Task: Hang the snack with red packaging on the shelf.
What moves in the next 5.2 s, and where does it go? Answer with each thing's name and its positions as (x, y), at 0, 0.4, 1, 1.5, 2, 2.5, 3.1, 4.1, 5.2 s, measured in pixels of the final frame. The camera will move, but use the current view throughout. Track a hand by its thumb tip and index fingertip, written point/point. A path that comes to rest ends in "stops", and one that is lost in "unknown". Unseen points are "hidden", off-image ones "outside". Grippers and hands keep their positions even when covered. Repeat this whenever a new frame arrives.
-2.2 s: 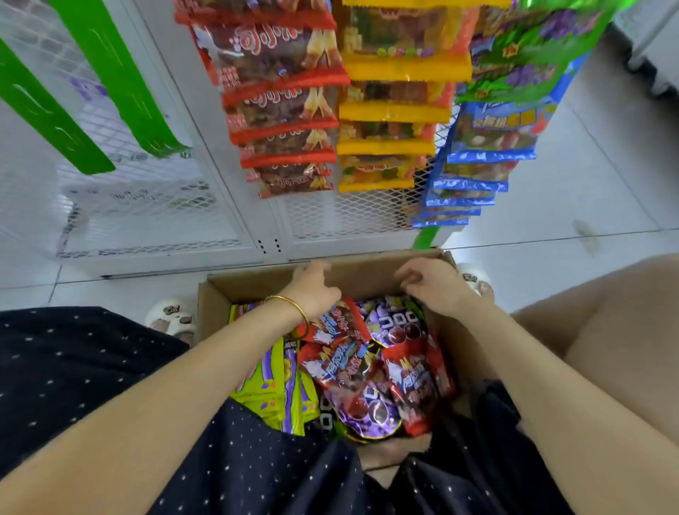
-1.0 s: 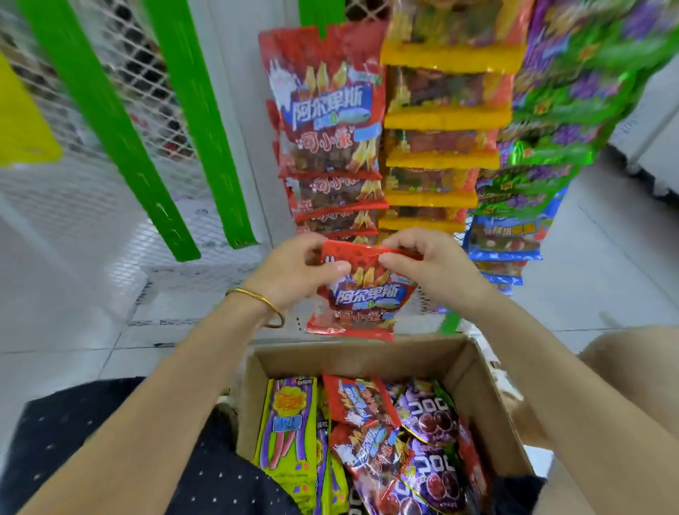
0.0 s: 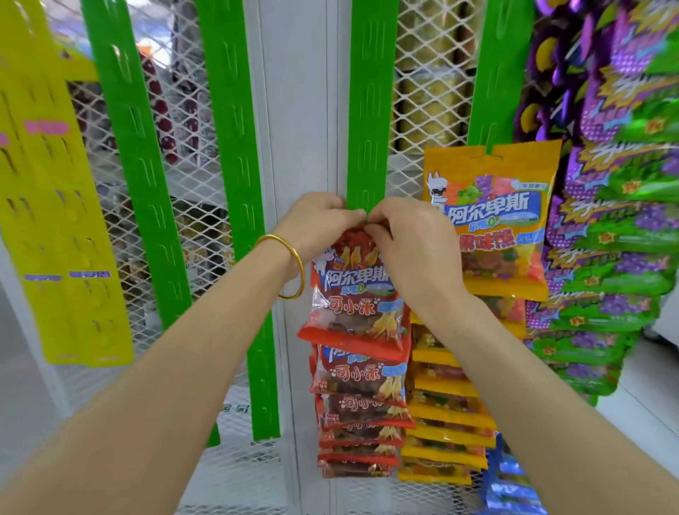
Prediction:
red Alpenliebe candy bag: (358, 292) (357, 299) (365, 321) (369, 315) (368, 309) (364, 307) (350, 357) stops
red Alpenliebe candy bag: outside outside outside outside outside outside outside outside (368, 288)
left hand: (366, 209)/(347, 227) (367, 208)/(351, 229) (338, 284)/(336, 239) (337, 292)/(337, 251) (342, 294)/(335, 263) (339, 297)/(327, 256) outside outside (352, 174)/(346, 168)
right hand: (368, 218)/(368, 215) (380, 235)/(375, 232) (402, 322)/(390, 305) (399, 358)/(390, 337) (394, 352)/(384, 325) (397, 355)/(386, 328) outside outside (376, 231)/(377, 234)

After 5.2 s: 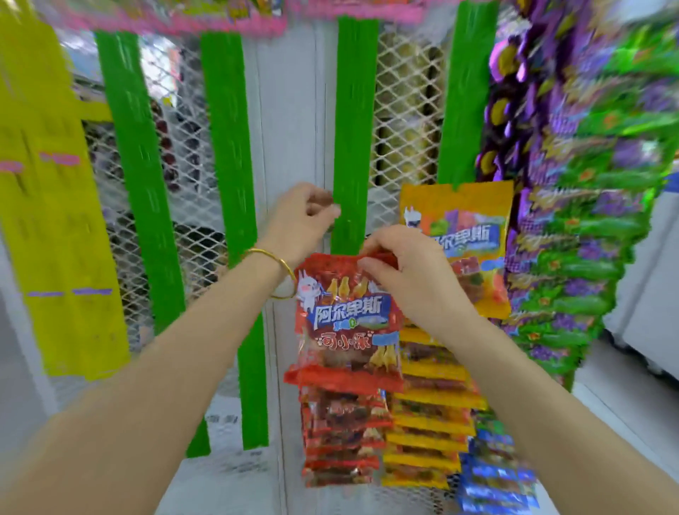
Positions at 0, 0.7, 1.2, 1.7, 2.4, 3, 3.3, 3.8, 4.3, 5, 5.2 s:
red Alpenliebe candy bag: (348, 313) (342, 267) (344, 285) (347, 265) (344, 288) (341, 293) (334, 294) (344, 307) hidden hidden hidden
left hand: (338, 206)/(332, 199) (349, 183)/(340, 218) (349, 185)/(335, 221) (347, 182)/(342, 215) (345, 187)/(336, 220) (327, 236)/(333, 219) (318, 239)/(335, 222) (301, 319)/(301, 298) outside outside outside
right hand: (358, 259)/(358, 262) (357, 207)/(362, 209) (358, 231)/(362, 231) (361, 202)/(365, 202) (356, 235)/(358, 232) (361, 235)/(359, 236) (361, 238)/(358, 237) (380, 318)/(372, 302) outside outside outside

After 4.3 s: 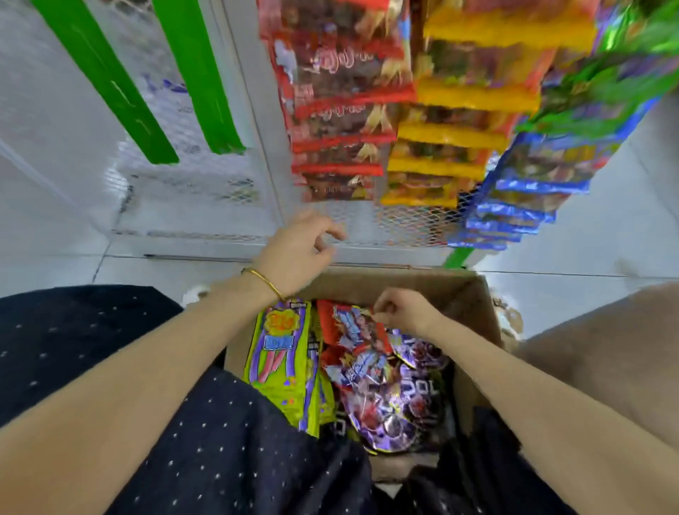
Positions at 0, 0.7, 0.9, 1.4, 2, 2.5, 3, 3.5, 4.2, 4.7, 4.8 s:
red Alpenliebe candy bag: (352, 327) (331, 305) (333, 274) (349, 185) hidden hidden outside outside stops
red Alpenliebe candy bag: (361, 374) (361, 374) (361, 374) (361, 374) (361, 374) (361, 374) (361, 374) (361, 374) (355, 377) (356, 291) (359, 272)
left hand: (328, 249)/(341, 238) (332, 321)/(320, 288) (331, 286)/(327, 272) (339, 164)/(339, 144) unknown
right hand: (374, 319)/(378, 315) (333, 290)/(339, 298) (333, 251)/(334, 261) (377, 102)/(387, 110) unknown

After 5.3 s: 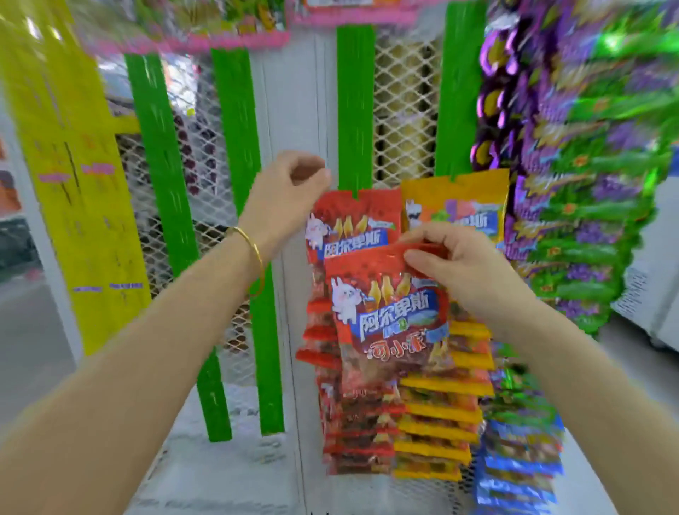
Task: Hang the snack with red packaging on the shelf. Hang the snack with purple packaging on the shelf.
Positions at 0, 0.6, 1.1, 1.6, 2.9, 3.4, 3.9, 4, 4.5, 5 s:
red Alpenliebe candy bag: (390, 313) (352, 167) (351, 186) (352, 207) (351, 233) (351, 233) (351, 233) (351, 233) hidden hidden
left hand: (328, 174)/(331, 167) (354, 104)/(346, 124) (351, 103)/(343, 127) (326, 156)/(324, 147) (308, 345)/(330, 343) (307, 365)/(329, 355) (307, 375)/(320, 357) (308, 378)/(320, 360) (285, 484)/(287, 473) (281, 512)/(292, 500)
right hand: (401, 255)/(395, 251) (365, 114)/(373, 118) (367, 135)/(375, 140) (384, 156)/(394, 135) (397, 421)/(382, 388) (387, 437)/(378, 400) (386, 445)/(384, 402) (388, 447)/(388, 402) outside outside

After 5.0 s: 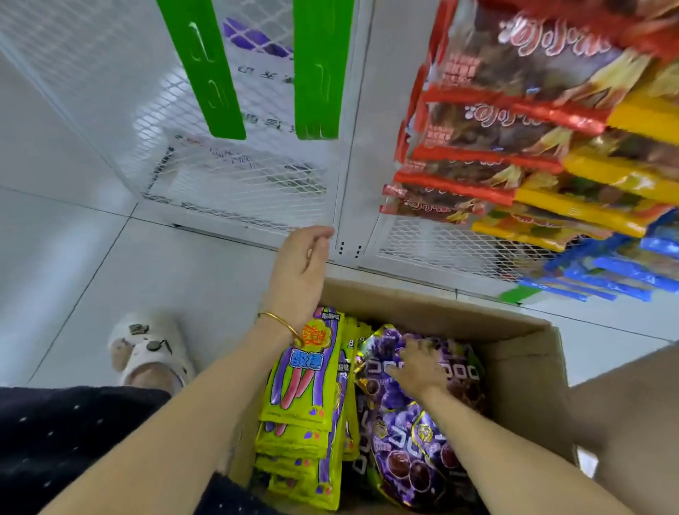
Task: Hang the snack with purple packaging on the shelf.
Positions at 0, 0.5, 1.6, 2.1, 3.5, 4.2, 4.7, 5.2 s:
purple Kororo grape gummy pouch: (384, 366) (387, 365) hidden hidden (251, 301) stops
purple Kororo grape gummy pouch: (458, 374) (458, 374) (458, 374) (458, 374) (419, 354) (366, 182) (357, 166) (371, 135)
left hand: (321, 237)/(334, 227) (301, 185)/(319, 171) (324, 16)/(278, 58) (330, 14)/(303, 71) (342, 63)/(329, 93) (407, 177)/(391, 83) (372, 158)/(394, 80) (355, 43)/(348, 82)
right hand: (385, 362)/(407, 338) (375, 335)/(382, 333) (339, 66)/(357, 121) (345, 69)/(361, 144) (402, 360)/(396, 353) (447, 108)/(459, 143) (408, 58)/(374, 96) (414, 39)/(405, 38)

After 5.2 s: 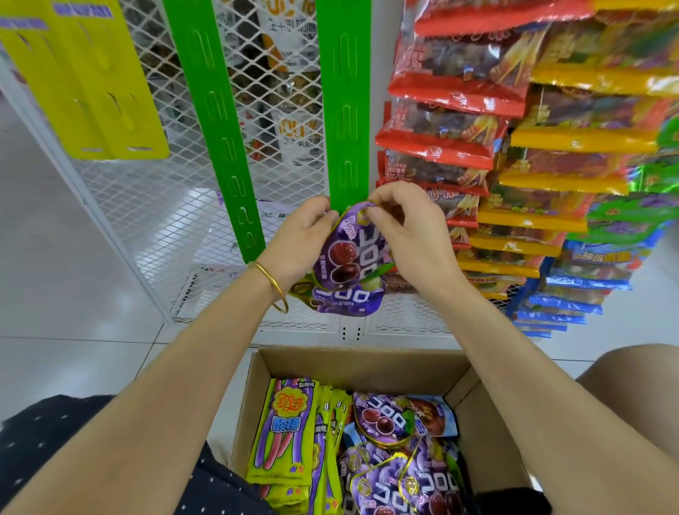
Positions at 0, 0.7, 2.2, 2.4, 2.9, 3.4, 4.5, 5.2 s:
purple Kororo grape gummy pouch: (355, 250) (353, 251) (343, 253) (341, 259) (338, 266) (328, 253) (315, 260) (315, 260)
purple Kororo grape gummy pouch: (433, 483) (433, 483) (433, 483) (433, 483) (433, 483) (433, 483) (368, 320) (309, 207)
left hand: (339, 210)/(338, 226) (330, 209)/(335, 214) (340, 190)/(343, 211) (338, 194)/(342, 220) (337, 213)/(332, 235) (341, 288)/(337, 269) (369, 291)/(339, 301) (316, 127)/(308, 165)
right hand: (368, 209)/(364, 209) (382, 249)/(389, 241) (362, 191)/(375, 228) (363, 201)/(373, 234) (364, 231)/(371, 248) (409, 426)/(414, 425) (384, 289)/(389, 293) (335, 167)/(324, 143)

